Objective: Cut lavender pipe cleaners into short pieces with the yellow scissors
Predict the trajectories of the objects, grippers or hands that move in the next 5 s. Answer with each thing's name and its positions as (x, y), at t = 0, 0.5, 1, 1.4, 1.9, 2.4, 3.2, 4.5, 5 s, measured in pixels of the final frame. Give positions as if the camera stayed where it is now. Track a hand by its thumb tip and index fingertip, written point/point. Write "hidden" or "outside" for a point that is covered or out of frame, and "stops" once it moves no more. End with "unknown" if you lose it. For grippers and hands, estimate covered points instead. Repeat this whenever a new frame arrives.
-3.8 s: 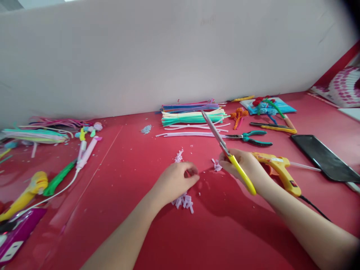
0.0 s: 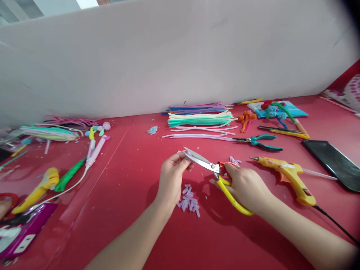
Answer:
yellow-handled scissors: (218, 174) (219, 174) (218, 173) (220, 167) (235, 164) (230, 170) (218, 173) (221, 167) (234, 164)
short lavender pipe cleaner piece: (186, 153) (186, 153) (185, 152) (188, 153) (217, 178) (215, 177) (187, 154) (189, 153) (215, 175)
left hand: (190, 159)/(193, 159) (190, 159)/(192, 159) (189, 159)/(192, 157) (190, 158)/(192, 158) (217, 179)/(220, 187) (215, 178)/(216, 181) (190, 160)/(193, 160) (191, 159)/(192, 159) (215, 177)/(218, 182)
right hand: (219, 180)/(229, 179) (220, 181)/(231, 180) (220, 181)/(231, 180) (221, 175)/(230, 173) (223, 175)/(225, 183) (223, 178)/(226, 180) (219, 180)/(229, 178) (221, 176)/(231, 174) (222, 175)/(222, 178)

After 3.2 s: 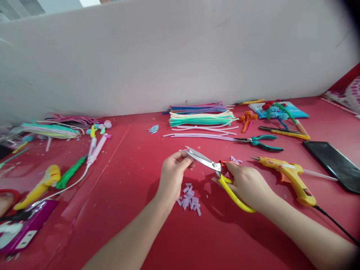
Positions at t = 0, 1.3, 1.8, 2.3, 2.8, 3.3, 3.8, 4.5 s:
yellow-handled scissors: (219, 172) (222, 166) (236, 163) (232, 169) (219, 172) (219, 173) (219, 173) (225, 166)
short lavender pipe cleaner piece: (189, 152) (191, 152) (217, 174) (216, 174) (190, 152) (189, 152) (189, 152) (197, 153)
left hand: (192, 159)/(195, 159) (193, 158)/(194, 157) (217, 176)/(220, 181) (216, 177)/(217, 179) (194, 159)/(195, 159) (193, 159)/(194, 158) (192, 159)/(194, 158) (198, 160)/(200, 160)

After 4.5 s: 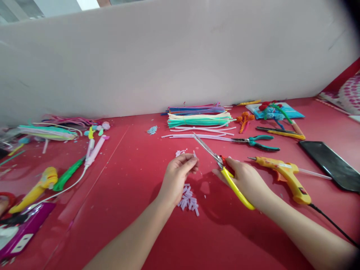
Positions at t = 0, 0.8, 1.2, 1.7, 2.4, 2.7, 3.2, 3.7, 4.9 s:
yellow-handled scissors: (222, 167) (230, 169) (216, 172) (216, 172) (215, 174) (216, 174) (216, 173) (224, 166) (231, 160)
short lavender pipe cleaner piece: (195, 154) (215, 175) (188, 152) (186, 155) (185, 152) (186, 151) (186, 152) (202, 163) hidden
left hand: (195, 161)/(197, 160) (213, 178)/(215, 180) (190, 160)/(190, 157) (192, 161)/(194, 159) (188, 158)/(190, 158) (187, 159)/(191, 158) (187, 159)/(190, 158) (202, 168)/(204, 169) (183, 182)/(188, 185)
right hand: (220, 172)/(228, 174) (222, 176)/(224, 179) (215, 179)/(223, 177) (216, 180)/(223, 176) (216, 181)/(226, 181) (217, 180)/(227, 181) (217, 180)/(228, 182) (221, 172)/(224, 174) (230, 163)/(235, 166)

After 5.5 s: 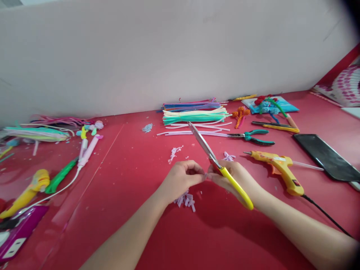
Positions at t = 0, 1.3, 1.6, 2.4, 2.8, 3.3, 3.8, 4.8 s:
yellow-handled scissors: (220, 167) (212, 169) (212, 170) (212, 169) (212, 169) (217, 164) (228, 159) (211, 169)
short lavender pipe cleaner piece: (205, 175) (182, 150) (182, 151) (180, 149) (181, 149) (186, 151) (211, 174) (180, 150)
left hand: (205, 177)/(204, 177) (183, 155)/(184, 156) (183, 156)/(184, 155) (183, 155)/(184, 154) (182, 156)/(184, 154) (187, 156)/(189, 156) (210, 175)/(212, 181) (183, 155)/(184, 154)
right hand: (214, 178)/(215, 181) (211, 176)/(218, 174) (211, 177)/(221, 176) (211, 176)/(222, 176) (212, 176)/(225, 177) (214, 171)/(223, 173) (216, 172)/(220, 178) (211, 176)/(219, 173)

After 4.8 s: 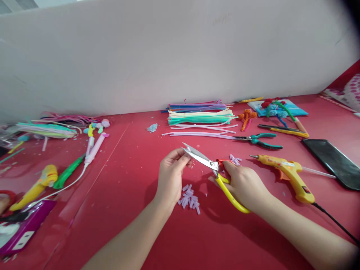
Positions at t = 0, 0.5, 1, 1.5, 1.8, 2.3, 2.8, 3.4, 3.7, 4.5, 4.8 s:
yellow-handled scissors: (217, 171) (217, 171) (217, 171) (222, 165) (234, 161) (231, 168) (217, 172) (217, 171) (217, 171) (223, 166) (238, 160)
short lavender pipe cleaner piece: (187, 151) (187, 150) (187, 150) (196, 152) (215, 171) (214, 173) (188, 150) (187, 150) (188, 149) (196, 152) (217, 173)
left hand: (190, 156)/(191, 155) (189, 157)/(190, 154) (189, 156)/(190, 154) (196, 158)/(198, 157) (214, 172)/(217, 177) (216, 175)/(215, 177) (190, 157)/(190, 154) (190, 156)/(190, 153) (190, 156)/(190, 153) (195, 158)/(197, 156) (216, 175)/(218, 178)
right hand: (217, 178)/(225, 175) (218, 178)/(226, 177) (218, 178)/(228, 179) (220, 173)/(229, 174) (222, 171)/(224, 176) (222, 176)/(227, 178) (216, 178)/(225, 178) (216, 179)/(226, 179) (216, 179)/(227, 180) (219, 174)/(229, 177) (223, 171)/(224, 179)

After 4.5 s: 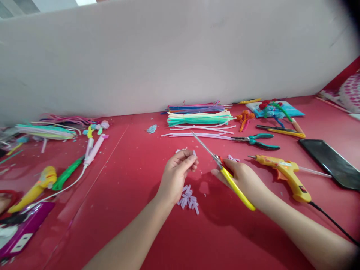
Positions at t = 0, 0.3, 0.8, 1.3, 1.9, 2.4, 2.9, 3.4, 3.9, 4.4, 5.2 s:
yellow-handled scissors: (222, 167) (235, 160) (230, 168) (216, 172) (215, 173) (215, 173) (219, 167) (232, 163) (233, 153) (228, 159) (217, 176)
short lavender pipe cleaner piece: (194, 153) (215, 174) (214, 174) (187, 151) (185, 151) (185, 151) (196, 156) (218, 172) hidden hidden hidden
short lavender pipe cleaner piece: hidden hidden hidden hidden hidden hidden hidden hidden hidden (189, 186) (207, 185)
left hand: (194, 158)/(196, 157) (214, 175)/(216, 178) (215, 178)/(214, 179) (189, 157)/(190, 156) (188, 158)/(189, 157) (187, 158)/(188, 157) (197, 162)/(197, 162) (208, 176)/(211, 180) (191, 174)/(192, 176) (187, 186)/(188, 190) (206, 191)/(208, 191)
right hand: (217, 174)/(227, 177) (221, 171)/(223, 179) (221, 177)/(226, 179) (215, 178)/(223, 176) (215, 180)/(224, 178) (215, 180)/(225, 179) (218, 173)/(226, 175) (226, 169)/(227, 172) (237, 158)/(239, 158) (232, 164)/(236, 166) (216, 187)/(216, 188)

